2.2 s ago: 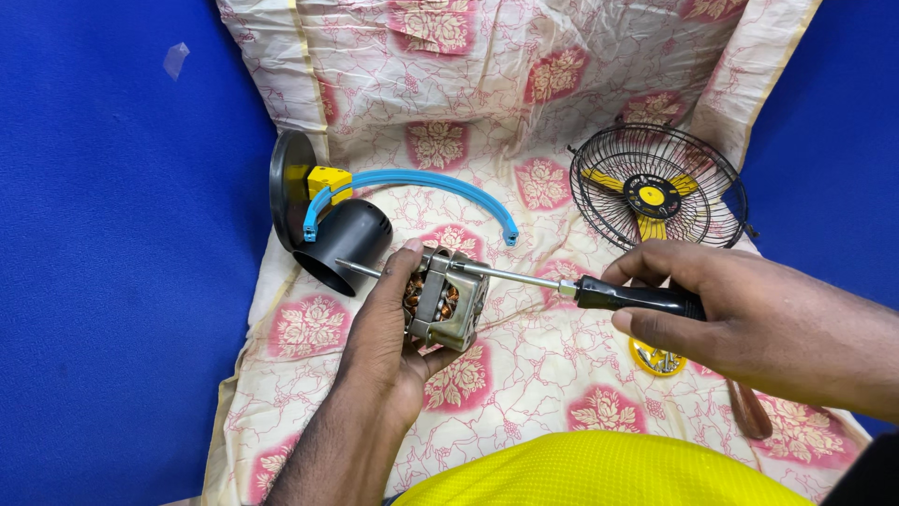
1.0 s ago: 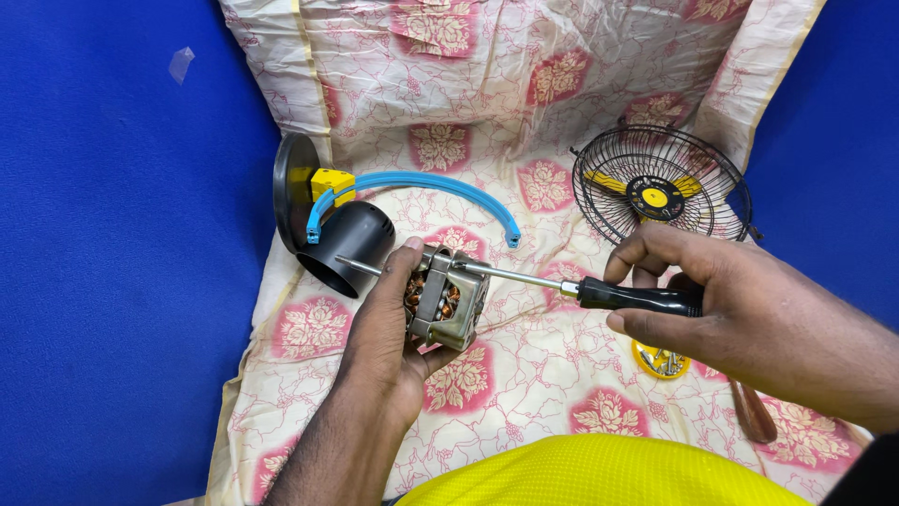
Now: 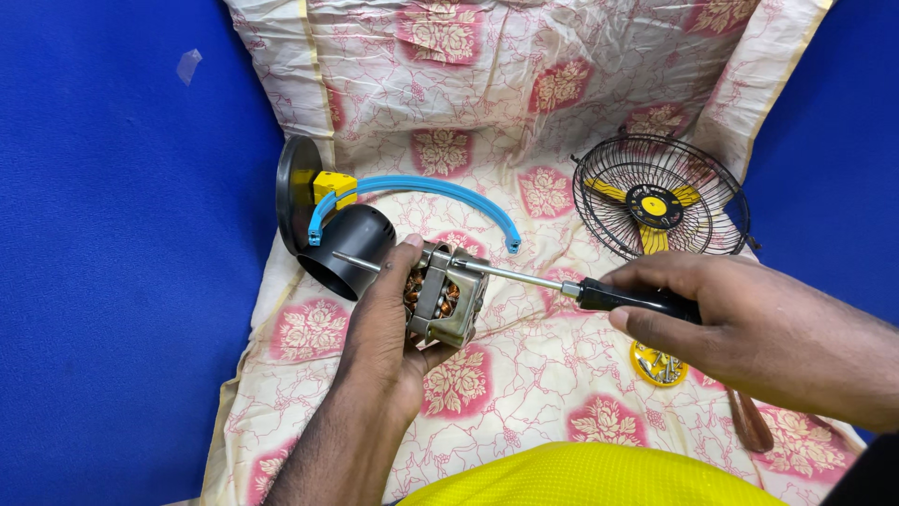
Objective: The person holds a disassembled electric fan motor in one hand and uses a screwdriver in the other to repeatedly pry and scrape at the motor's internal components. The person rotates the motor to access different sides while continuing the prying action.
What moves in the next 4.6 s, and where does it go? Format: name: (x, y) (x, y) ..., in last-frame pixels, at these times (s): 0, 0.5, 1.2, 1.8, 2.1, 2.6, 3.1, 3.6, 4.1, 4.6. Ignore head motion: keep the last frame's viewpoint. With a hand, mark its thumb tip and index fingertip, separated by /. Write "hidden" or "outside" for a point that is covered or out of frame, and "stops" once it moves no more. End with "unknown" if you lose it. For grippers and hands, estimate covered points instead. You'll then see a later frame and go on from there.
metal electric fan motor: (444, 294) (444, 290) (446, 290) (448, 290) (463, 281) (476, 263) (483, 253) (503, 249) (523, 243) (489, 255)
black-handled screwdriver: (594, 294) (595, 289) (596, 294) (607, 293) (643, 264) (585, 285) (579, 288) (580, 287) (564, 292) (605, 301)
left hand: (413, 238)/(422, 260) (410, 237)/(422, 257) (412, 233)/(430, 254) (410, 237)/(427, 250) (430, 228)/(433, 248) (504, 238)/(440, 226) (526, 254)/(455, 211) (561, 276)/(479, 191) (514, 293)/(546, 203) (529, 271)/(475, 202)
right hand: (613, 315)/(616, 301) (627, 316)/(619, 299) (619, 335)/(620, 304) (634, 323)/(648, 318) (607, 253)/(596, 284) (553, 261)/(532, 269) (550, 262)/(523, 268) (552, 256)/(539, 266) (542, 243)/(514, 248) (572, 297)/(561, 300)

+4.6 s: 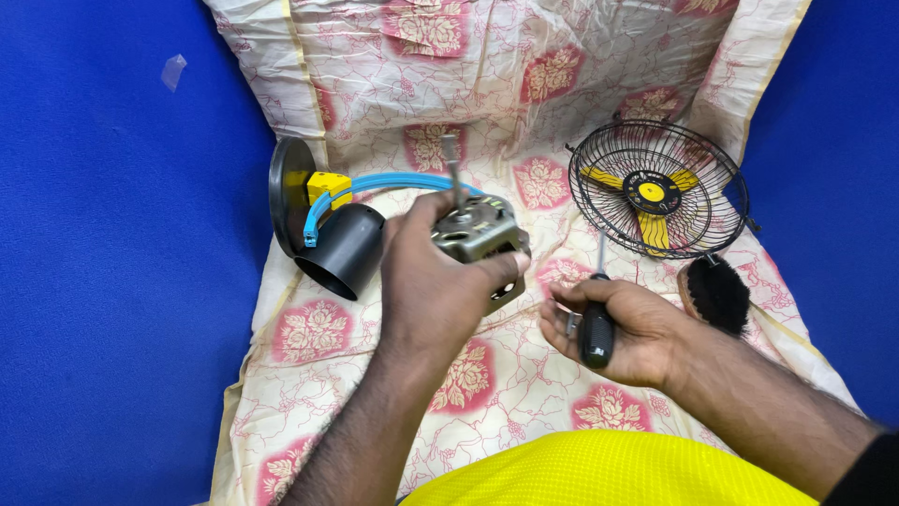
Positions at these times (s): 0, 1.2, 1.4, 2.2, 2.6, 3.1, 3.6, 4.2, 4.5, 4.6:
metal electric fan motor: (478, 250) (475, 255) (490, 256) (470, 254) (454, 251) (466, 256) (469, 252) (465, 250) stops
black-handled screwdriver: (598, 292) (621, 257) (576, 256) (577, 259) (582, 303) (593, 317) (594, 319) (593, 308) stops
left hand: (518, 265)/(462, 198) (460, 212)/(461, 233) (482, 208)/(472, 240) (414, 229)/(450, 218) (403, 224)/(432, 214) (426, 219)/(449, 217) (432, 219)/(453, 213) (426, 215)/(446, 212) stops
right hand: (565, 289)/(555, 292) (576, 266)/(565, 239) (528, 279)/(530, 242) (562, 279)/(552, 268) (590, 317)/(572, 307) (617, 301)/(606, 333) (639, 316)/(576, 330) (635, 299)/(565, 322) stops

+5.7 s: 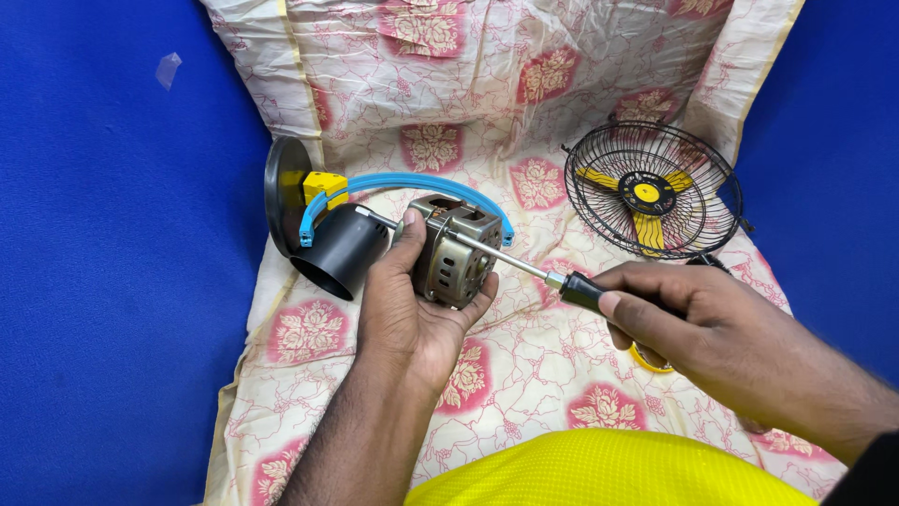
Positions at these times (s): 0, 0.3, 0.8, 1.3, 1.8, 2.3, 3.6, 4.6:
metal electric fan motor: (454, 252) (451, 255) (452, 254) (460, 267) (466, 274) (459, 277) stops
black-handled screwdriver: (579, 290) (575, 289) (586, 275) (592, 272) (599, 269) (592, 275) (586, 279) (586, 286)
left hand: (411, 216)/(427, 218) (406, 220)/(431, 221) (402, 220)/(430, 216) (411, 237)/(441, 234) (418, 246)/(444, 241) stops
right hand: (611, 312)/(596, 314) (602, 322)/(595, 305) (623, 301)/(614, 281) (628, 306)/(623, 274) (641, 318)/(631, 266) (640, 322)/(633, 274) (638, 316)/(629, 287) (631, 303)/(625, 297)

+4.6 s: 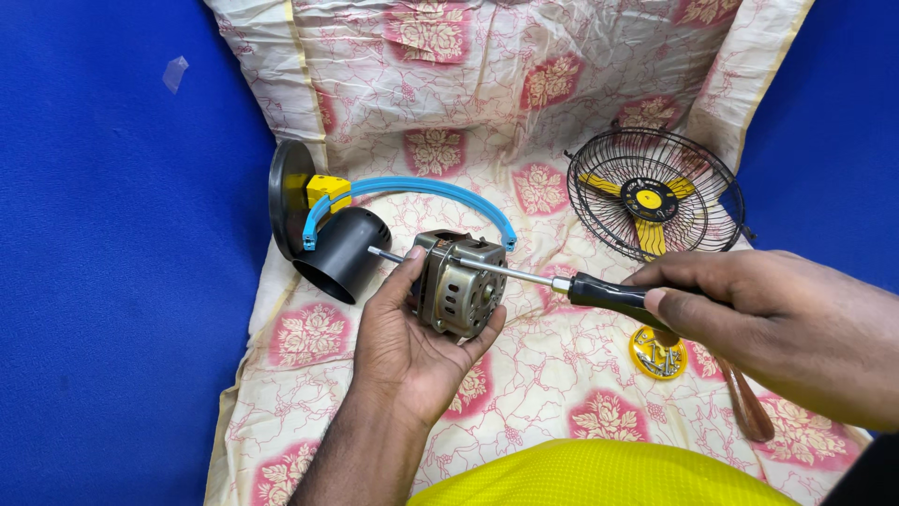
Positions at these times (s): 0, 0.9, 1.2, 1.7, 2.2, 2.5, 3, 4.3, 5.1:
right hand: (633, 306)/(627, 300) (626, 307)/(614, 288) (642, 316)/(638, 286) (632, 302)/(618, 288) (616, 302)/(610, 290) (636, 325)/(638, 285) (628, 316)/(620, 297) (652, 322)/(636, 284) (634, 328)/(625, 279)

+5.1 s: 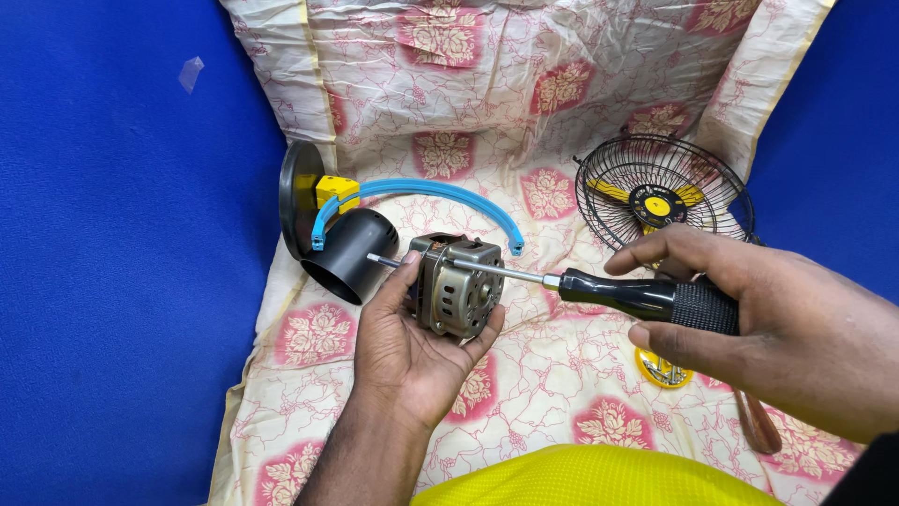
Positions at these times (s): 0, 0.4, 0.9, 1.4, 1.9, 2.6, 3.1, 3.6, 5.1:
right hand: (641, 336)/(632, 287) (640, 341)/(629, 285) (646, 337)/(635, 292) (646, 326)/(641, 303) (632, 303)/(619, 292) (643, 341)/(632, 298) (640, 334)/(635, 286) (637, 332)/(630, 274) (651, 317)/(641, 298)

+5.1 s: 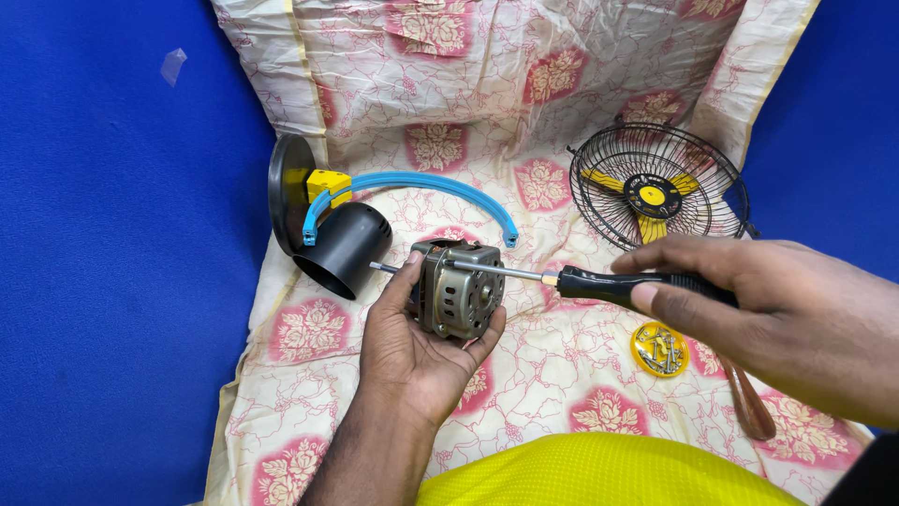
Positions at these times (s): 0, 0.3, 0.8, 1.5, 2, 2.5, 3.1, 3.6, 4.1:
right hand: (647, 308)/(637, 289) (617, 319)/(617, 270) (633, 325)/(625, 275) (635, 312)/(626, 295) (637, 321)/(629, 281) (628, 327)/(627, 287) (638, 324)/(628, 283) (644, 323)/(634, 282) (654, 319)/(638, 277)

